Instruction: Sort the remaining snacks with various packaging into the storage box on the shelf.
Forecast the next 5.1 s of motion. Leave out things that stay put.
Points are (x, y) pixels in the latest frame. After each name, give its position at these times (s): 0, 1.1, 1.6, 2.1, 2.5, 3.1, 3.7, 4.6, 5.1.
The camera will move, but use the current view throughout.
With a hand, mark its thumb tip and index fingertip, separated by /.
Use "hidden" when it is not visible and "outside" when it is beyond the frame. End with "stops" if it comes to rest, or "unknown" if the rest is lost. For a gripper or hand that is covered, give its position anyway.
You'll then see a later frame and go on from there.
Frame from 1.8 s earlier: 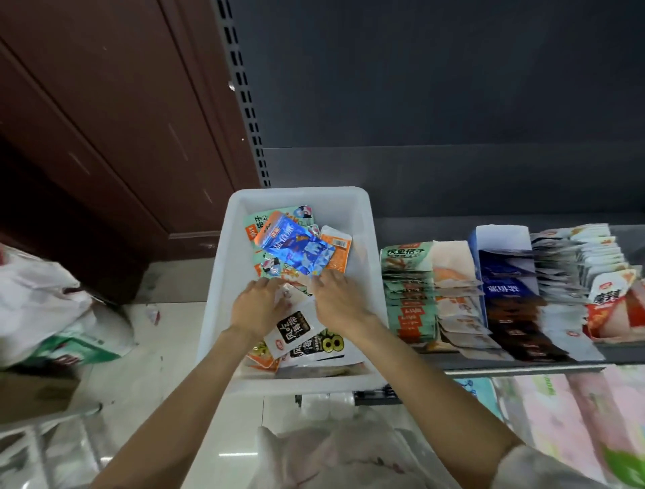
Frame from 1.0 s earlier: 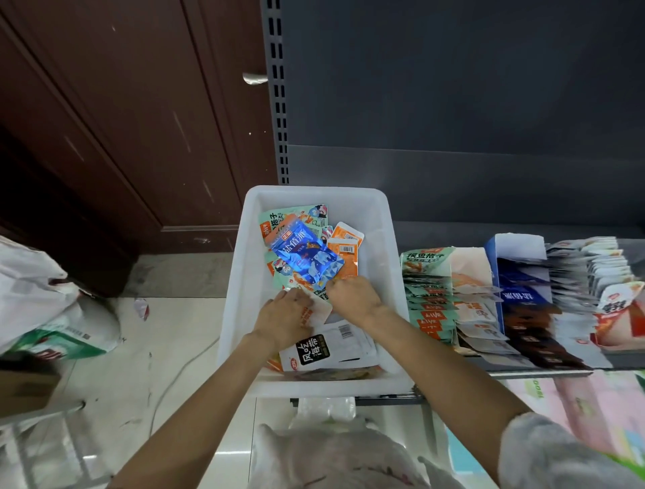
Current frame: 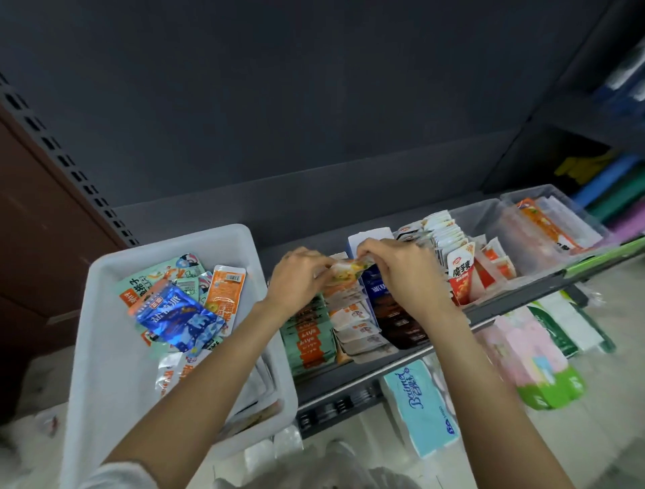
white and orange snack packet: (190, 367) (185, 376) (168, 357) (344, 253) (344, 255) (333, 283) hidden hidden hidden
white and orange snack packet: (169, 389) (169, 389) (169, 389) (169, 389) (169, 389) (169, 389) (177, 374) (333, 241) (348, 252)
left hand: (333, 269)/(336, 262) (198, 377)/(170, 361) (182, 341)/(176, 329) (332, 251)/(332, 247) (332, 258)/(326, 254) (327, 280)/(328, 270) (196, 374)/(158, 354) (318, 244)/(324, 235) (335, 268)/(332, 271)
right hand: (388, 262)/(364, 254) (208, 362)/(194, 346) (202, 329)/(200, 323) (392, 248)/(374, 234) (381, 246)/(358, 236) (353, 279)/(342, 284) (207, 352)/(185, 331) (372, 229)/(360, 225) (359, 240)/(350, 233)

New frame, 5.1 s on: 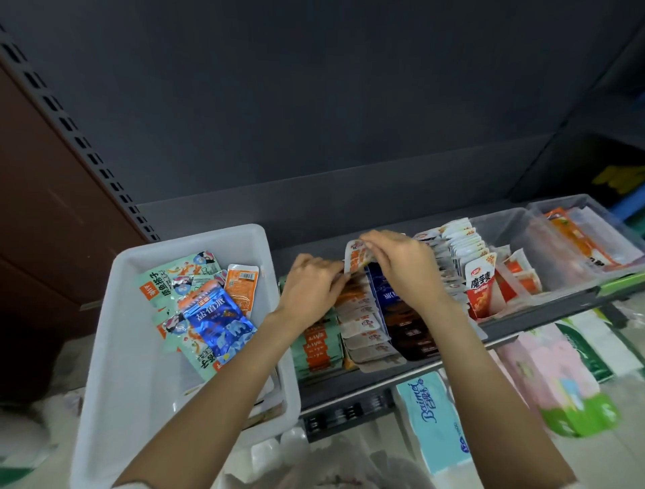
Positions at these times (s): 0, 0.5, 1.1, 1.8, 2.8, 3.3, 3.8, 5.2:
white and orange snack packet: (357, 257) (345, 271) hidden hidden hidden hidden hidden hidden
white and orange snack packet: (241, 288) (241, 288) (241, 288) (235, 300) (305, 273) (386, 241) (344, 264) (343, 261)
white and black seaweed packet: (241, 392) (241, 392) (241, 392) (241, 392) (241, 392) (241, 392) (241, 392) (210, 342)
blue snack packet: (216, 320) (216, 320) (216, 320) (200, 334) (198, 329) stops
left hand: (345, 272)/(342, 275) (332, 268)/(335, 257) (228, 273)/(234, 270) (199, 343)/(200, 325) (266, 284)/(268, 266) (355, 250)/(349, 246) (326, 257)/(331, 248) (170, 336)/(155, 316)
right hand: (371, 245)/(362, 238) (364, 282)/(350, 280) (325, 248)/(308, 237) (235, 326)/(224, 292) (336, 254)/(314, 259) (426, 232)/(410, 226) (356, 250)/(340, 254) (203, 372)/(209, 343)

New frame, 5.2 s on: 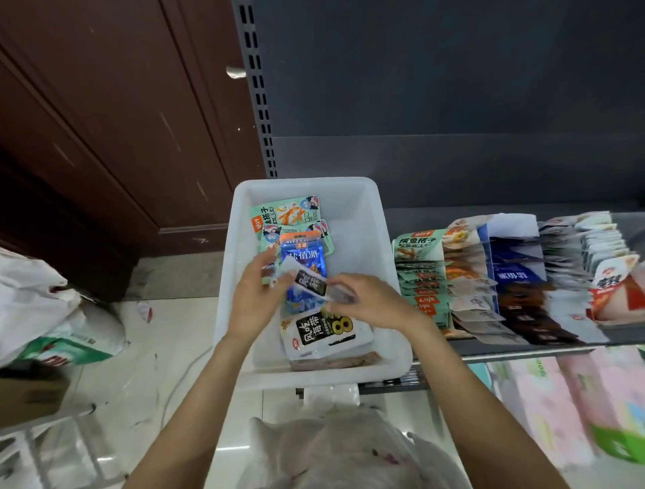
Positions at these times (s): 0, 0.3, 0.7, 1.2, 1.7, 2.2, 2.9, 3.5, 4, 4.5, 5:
white and black seaweed packet: (312, 282) (340, 274) (419, 272) outside (640, 190) (550, 229) (558, 224) (558, 224) (558, 224) (558, 224) hidden
white and black seaweed packet: (322, 331) (322, 331) (322, 331) (322, 331) (322, 331) (322, 331) (322, 331) (313, 325) (322, 273) (510, 267) outside
left hand: (294, 268)/(279, 247) (310, 250)/(301, 232) (406, 279)/(421, 264) (591, 228)/(582, 190) (581, 257)/(582, 235) (573, 250)/(581, 233) (485, 265)/(470, 252) (308, 339)/(297, 304) (305, 270)/(295, 249) (485, 261)/(495, 248) (579, 243)/(575, 222)
right hand: (322, 307)/(322, 283) (357, 268)/(344, 262) (436, 276)/(480, 234) outside outside (580, 212)/(550, 208) (595, 261)/(564, 258) (329, 325)/(320, 297) (331, 280)/(336, 280) (529, 259)/(531, 239) outside

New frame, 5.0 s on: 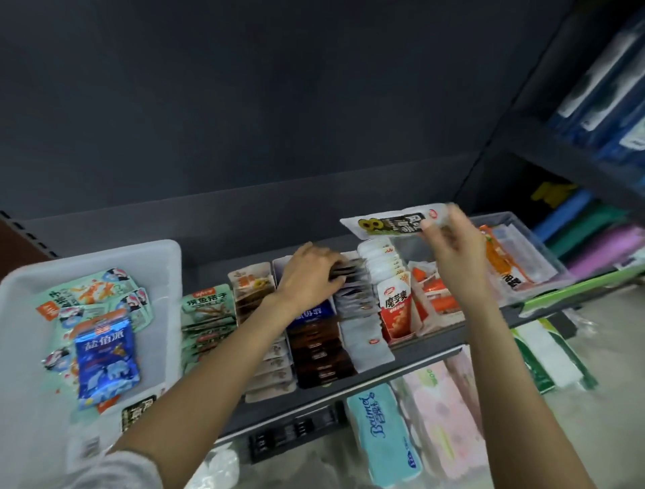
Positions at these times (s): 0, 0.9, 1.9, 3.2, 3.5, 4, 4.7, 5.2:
white and black seaweed packet: (396, 222) (334, 255) (334, 255) hidden hidden hidden hidden hidden
white and black seaweed packet: (126, 418) (126, 418) (132, 423) (403, 222) (359, 234) (338, 256) (309, 255) hidden
blue snack packet: (105, 356) (105, 356) (105, 356) (105, 356) (105, 356) (105, 356) (105, 356) (108, 339)
left hand: (346, 274)/(346, 254) (297, 266)/(302, 256) (117, 441)/(121, 389) (348, 263)/(341, 235) (341, 269)/(350, 260) (339, 275)/(345, 256) (83, 362)/(67, 350) (100, 364)/(92, 349)
right hand: (424, 219)/(422, 221) (342, 241)/(326, 226) (139, 416)/(143, 388) (438, 218)/(432, 218) (372, 214)/(365, 212) (348, 246)/(329, 248) (103, 362)/(86, 348) (115, 350)/(117, 348)

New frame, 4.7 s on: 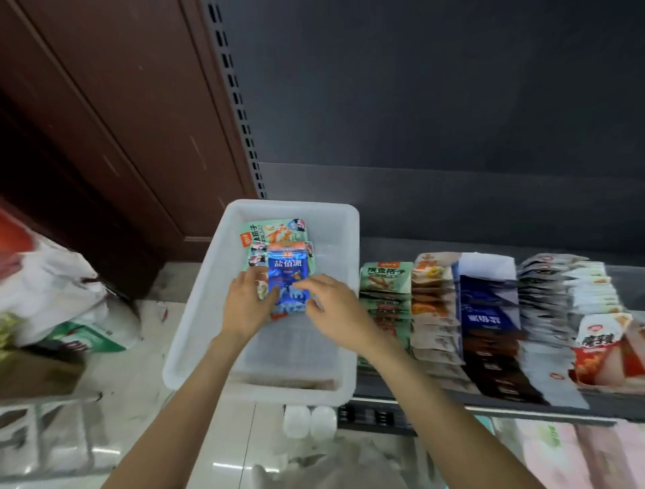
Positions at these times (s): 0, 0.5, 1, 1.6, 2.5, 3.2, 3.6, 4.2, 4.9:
blue snack packet: (288, 275) (286, 277) (371, 278) (560, 247) (481, 275) (493, 275) stops
green snack packet: hidden hidden (268, 282) (268, 282) (268, 282) (281, 289) (288, 282) (442, 282) (384, 278)
left hand: (275, 290)/(264, 276) (277, 296)/(271, 281) (344, 287)/(353, 269) (489, 304)/(487, 284) (451, 283)/(453, 277) (267, 295)/(259, 276) (263, 275)/(267, 240) (385, 261)/(394, 248) (379, 302)/(383, 284)
right hand: (309, 297)/(294, 280) (290, 288)/(290, 287) (380, 286)/(408, 233) (632, 247)/(626, 242) (494, 274)/(490, 251) (277, 305)/(295, 284) (286, 278)/(289, 267) (463, 275)/(464, 271) (404, 275)/(382, 267)

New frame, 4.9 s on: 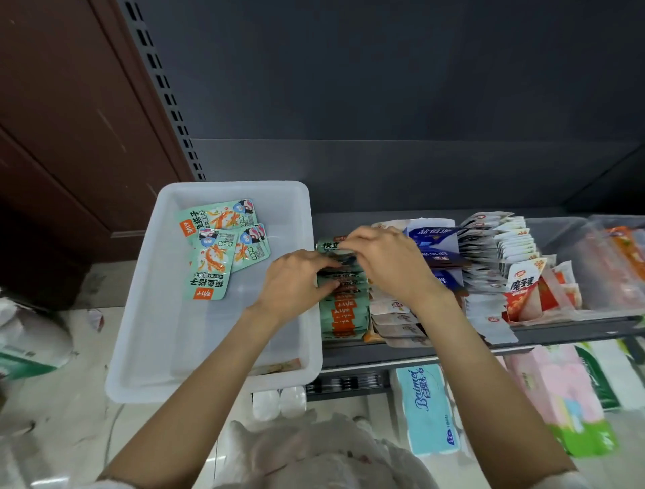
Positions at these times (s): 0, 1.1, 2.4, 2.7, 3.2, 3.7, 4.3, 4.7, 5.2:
green snack packet: (212, 264) (215, 255) (386, 222) (348, 232) (340, 245) stops
green snack packet: hidden hidden (241, 277) (241, 277) (241, 277) (241, 277) (235, 291) (237, 261) (384, 221)
left hand: (338, 276)/(340, 258) (224, 277)/(210, 253) (319, 228)/(324, 221) (333, 269)/(334, 260) (324, 270)/(331, 264) (269, 250)/(270, 251) (232, 283)/(212, 261) (246, 272)/(243, 254) (334, 258)/(321, 211)
right hand: (359, 247)/(338, 241) (237, 262)/(227, 238) (401, 232)/(404, 222) (367, 228)/(368, 222) (351, 245)/(348, 229) (312, 232)/(304, 230) (249, 290)/(259, 266) (267, 268)/(273, 251) (412, 221)/(409, 217)

